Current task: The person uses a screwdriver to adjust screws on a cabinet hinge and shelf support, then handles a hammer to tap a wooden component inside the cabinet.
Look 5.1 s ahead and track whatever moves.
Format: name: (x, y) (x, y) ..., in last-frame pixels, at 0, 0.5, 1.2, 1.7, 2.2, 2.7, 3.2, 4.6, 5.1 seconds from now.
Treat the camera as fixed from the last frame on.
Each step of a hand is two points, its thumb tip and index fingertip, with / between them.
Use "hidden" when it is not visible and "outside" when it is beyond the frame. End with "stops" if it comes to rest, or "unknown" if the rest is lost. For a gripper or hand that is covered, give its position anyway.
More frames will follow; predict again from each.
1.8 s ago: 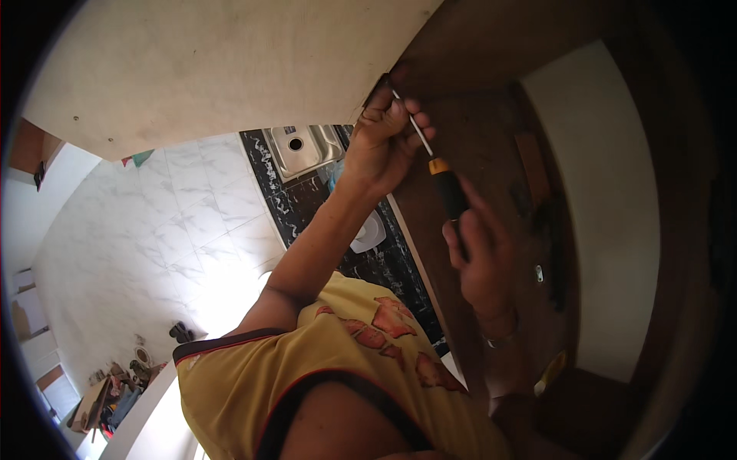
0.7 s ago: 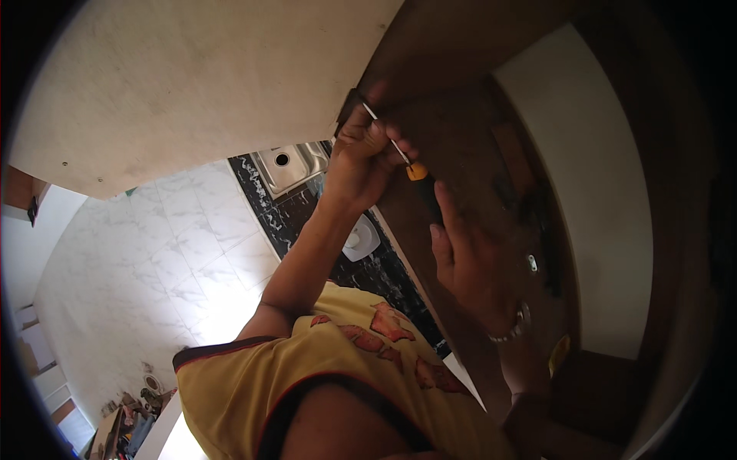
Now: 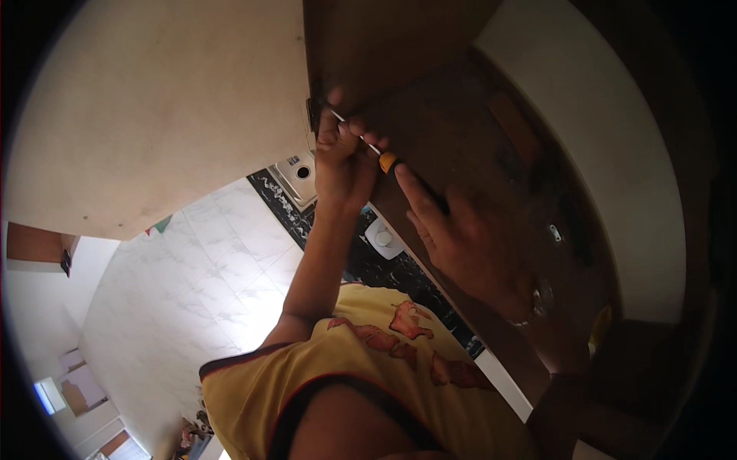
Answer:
left hand: (344, 126)/(338, 92) (339, 131)/(353, 98) (340, 126)/(355, 94) (324, 125)/(341, 94) (342, 124)/(357, 93) (335, 124)/(345, 94) (335, 126)/(343, 97) stops
right hand: (415, 217)/(411, 165) (407, 223)/(401, 172) (408, 208)/(404, 159) (396, 214)/(393, 158) (417, 211)/(407, 162) (421, 202)/(410, 165) (411, 219)/(400, 174) (419, 209)/(410, 168) (404, 226)/(402, 177)

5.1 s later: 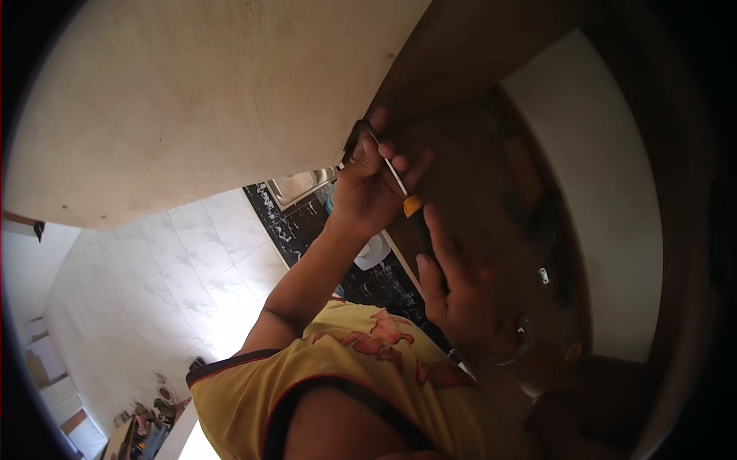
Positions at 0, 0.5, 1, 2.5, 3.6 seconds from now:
screwdriver with black and yellow handle: (415, 210) (420, 196) (422, 194) (462, 219) hidden
left hand: (361, 142)/(377, 118) (359, 138)/(372, 118) (367, 138)/(379, 120) (383, 195)/(390, 194) unknown
right hand: (426, 263)/(428, 212) (437, 246)/(434, 191) (434, 254)/(426, 201) (473, 247)/(458, 209) unknown

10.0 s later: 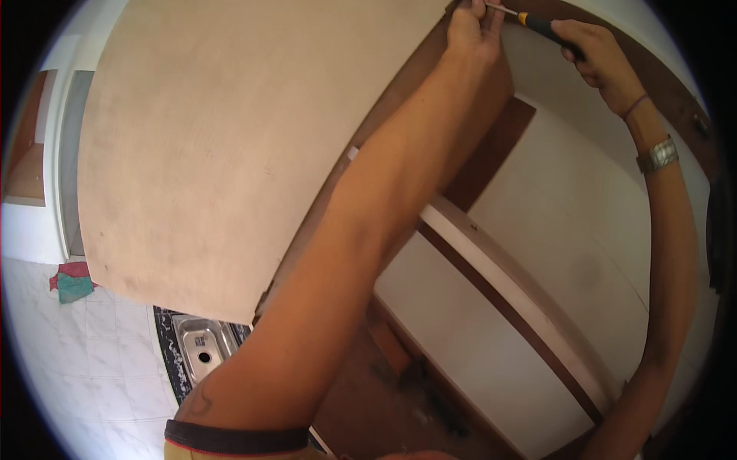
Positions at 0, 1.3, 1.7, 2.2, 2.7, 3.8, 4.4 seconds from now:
left hand: (474, 2)/outside (481, 2)/outside (479, 5)/outside (478, 2)/outside outside (484, 0)/(494, 1) (472, 160)/(462, 143)
right hand: (553, 36)/(547, 31) (551, 30)/(547, 33) (552, 21)/(550, 29) (543, 17)/(530, 16) (549, 9)/outside (547, 12)/(539, 18) (544, 31)/(541, 28)

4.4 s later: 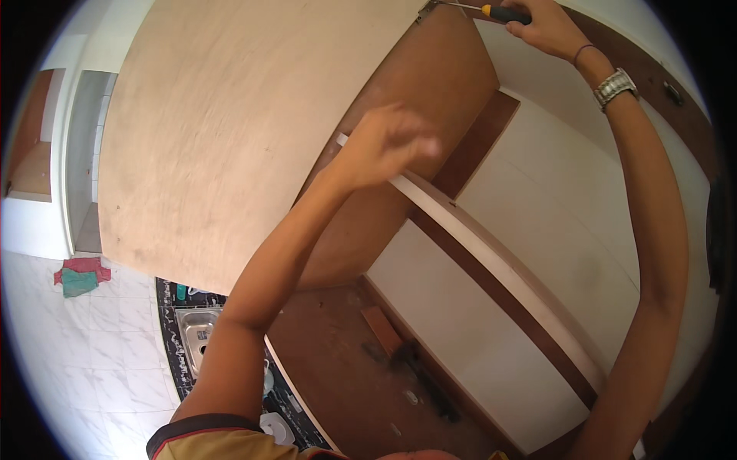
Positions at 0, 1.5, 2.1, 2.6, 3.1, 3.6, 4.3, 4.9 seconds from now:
screwdriver with black and yellow handle: (493, 11) (488, 3) (507, 20) (491, 12) stops
left hand: (435, 135)/(429, 123) (384, 193)/(388, 178) (384, 193)/(388, 178) (385, 193)/(388, 176) (384, 193)/(388, 177) (376, 190)/(381, 174) (385, 193)/(388, 174) (385, 193)/(387, 177)
right hand: (506, 20)/(505, 18) (512, 17)/(492, 1) (504, 10)/(491, 14) (508, 18)/(504, 16) (515, 21)/(507, 12) (503, 14)/(502, 9) (498, 24)/(491, 14) (496, 14)/(504, 16)

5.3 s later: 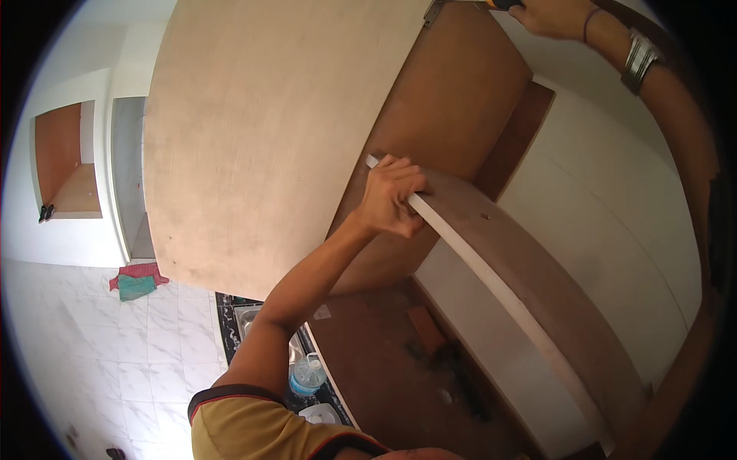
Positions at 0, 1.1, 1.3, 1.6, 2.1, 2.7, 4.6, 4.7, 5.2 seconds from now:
screwdriver with black and yellow handle: (495, 2) (501, 18) (502, 6) (507, 1) (494, 2) (492, 5) (497, 10) stops
left hand: (419, 213)/(419, 198) (418, 214)/(417, 199) (418, 211)/(416, 196) (420, 215)/(419, 200) (416, 210)/(417, 195) (413, 209)/(416, 195) (420, 214)/(423, 195) (421, 215)/(421, 195) (395, 160)/(407, 180)
right hand: (511, 4)/(508, 5) (516, 25)/(506, 15) (524, 24)/(514, 7) (517, 9)/(506, 2) (522, 26)/(502, 5) (515, 23)/(510, 10) (515, 14)/(505, 12) (516, 17)/(502, 10) (511, 12)/(493, 5)

